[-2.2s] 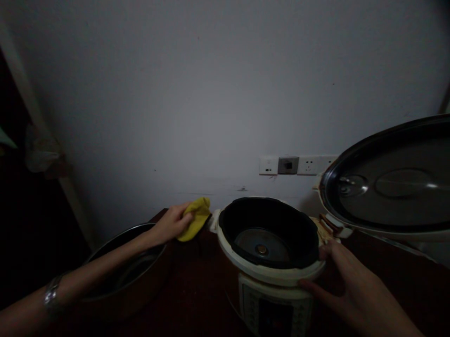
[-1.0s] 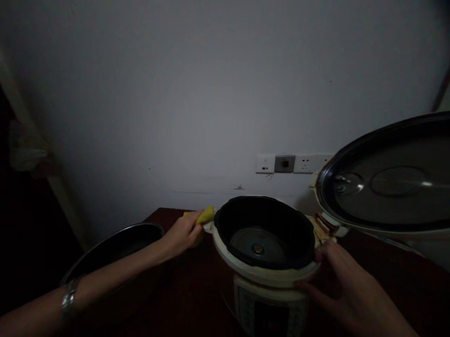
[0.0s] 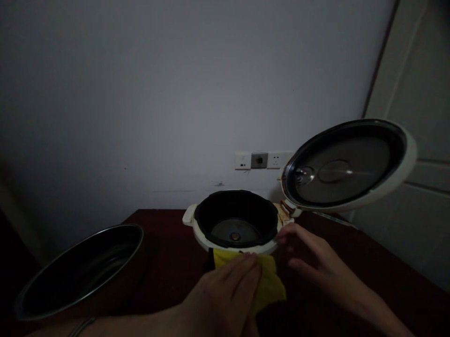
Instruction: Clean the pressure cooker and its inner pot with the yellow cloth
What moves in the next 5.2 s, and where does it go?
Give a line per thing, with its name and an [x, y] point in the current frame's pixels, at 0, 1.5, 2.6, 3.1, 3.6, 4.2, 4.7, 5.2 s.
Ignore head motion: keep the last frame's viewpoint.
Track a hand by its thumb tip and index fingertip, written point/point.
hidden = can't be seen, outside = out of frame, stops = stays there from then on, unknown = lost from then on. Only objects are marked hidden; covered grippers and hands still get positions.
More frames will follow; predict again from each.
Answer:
yellow cleaning cloth: [257, 276] [236, 184] [259, 188] [264, 191] [279, 216] [262, 191] [275, 224] [280, 220]
left hand: [247, 302]/[262, 269] [201, 193]/[205, 196] stops
right hand: [282, 262]/[277, 241] [245, 187]/[239, 187] [268, 198]/[264, 194] [276, 205]/[269, 198] [293, 235]/[278, 221] [271, 199]/[265, 191] [289, 237]/[272, 216] [300, 243]/[278, 216]

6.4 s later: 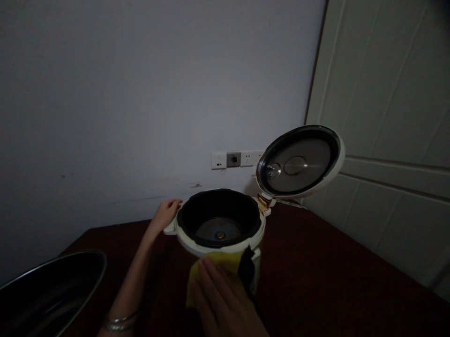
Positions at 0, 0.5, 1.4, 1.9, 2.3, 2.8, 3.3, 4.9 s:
yellow cleaning cloth: [219, 273] [224, 259] [265, 221] [247, 183] [242, 188] [248, 192] [275, 227] [292, 290]
right hand: [207, 298]/[194, 278] [207, 285]/[196, 262] [278, 242]/[260, 216] [258, 192]/[250, 182] [250, 194]/[246, 190] [257, 198]/[250, 194] [283, 227]/[266, 212] unknown

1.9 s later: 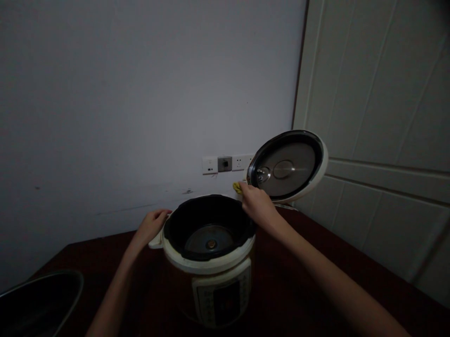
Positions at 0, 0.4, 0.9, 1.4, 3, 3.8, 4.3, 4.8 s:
yellow cleaning cloth: [238, 188] [234, 193] [240, 197] [267, 233] [286, 296] stops
right hand: [248, 198]/[240, 187] [241, 200]/[237, 196] [248, 204]/[241, 199] [272, 234]/[256, 219] unknown

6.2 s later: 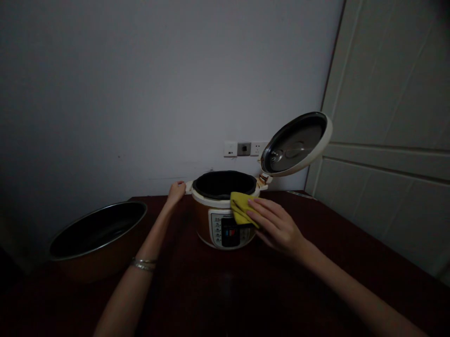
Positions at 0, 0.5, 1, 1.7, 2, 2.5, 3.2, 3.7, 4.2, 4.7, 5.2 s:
yellow cleaning cloth: [244, 208] [231, 229] [225, 210] [231, 210] [232, 215] [237, 244] [242, 220] [242, 232] [220, 241] [216, 226] [207, 214]
left hand: [185, 185]/[188, 186] [184, 184]/[187, 186] [194, 194]/[203, 192] [220, 227]/[225, 223] [219, 228]/[230, 220] [224, 257]/[233, 249] [236, 237]/[244, 229] [234, 248]/[243, 241] [214, 256]/[219, 252] [207, 238]/[212, 236] [178, 175]/[182, 170]
right hand: [255, 227]/[245, 213] [235, 249]/[225, 245] [228, 237]/[216, 226] [239, 227]/[228, 221] [242, 230]/[233, 223] [245, 255]/[236, 248] [254, 235]/[245, 228] [252, 244]/[245, 240] [230, 256]/[225, 253] [223, 239]/[218, 235] [206, 225]/[200, 221]

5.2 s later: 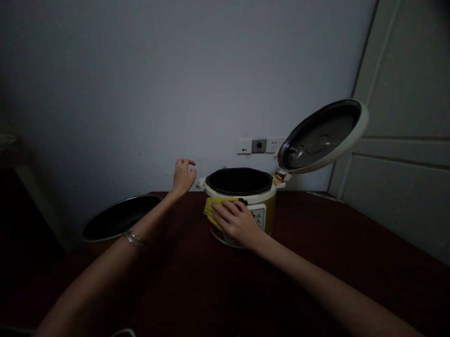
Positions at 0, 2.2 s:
yellow cleaning cloth: [219, 210] [277, 197]
left hand: [192, 169]/[195, 165] [203, 179]/[204, 182]
right hand: [219, 220]/[213, 215] [266, 208]/[277, 198]

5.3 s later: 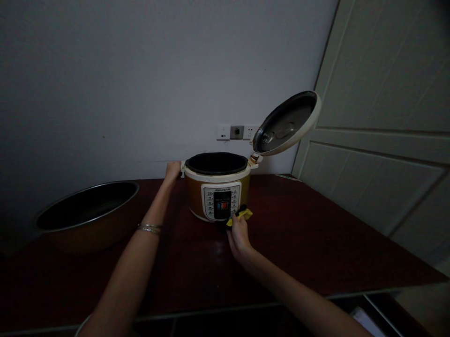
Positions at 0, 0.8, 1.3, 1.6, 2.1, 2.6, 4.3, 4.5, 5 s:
yellow cleaning cloth: [240, 217] [207, 237] [195, 228] [176, 204] [184, 209] [183, 208] [192, 213] [195, 215] [184, 176]
left hand: [181, 163]/[182, 166] [196, 171]/[197, 173] [190, 216]/[189, 217] [169, 197]/[167, 197] [187, 205]/[188, 204] [185, 200]/[187, 201] [190, 199]/[194, 202] [191, 205]/[195, 205] [198, 179]/[198, 173]
right hand: [231, 214]/[229, 210] [212, 223]/[206, 231] [207, 221]/[199, 214] [234, 193]/[229, 193] [241, 185]/[240, 165] [239, 184]/[237, 166] stops

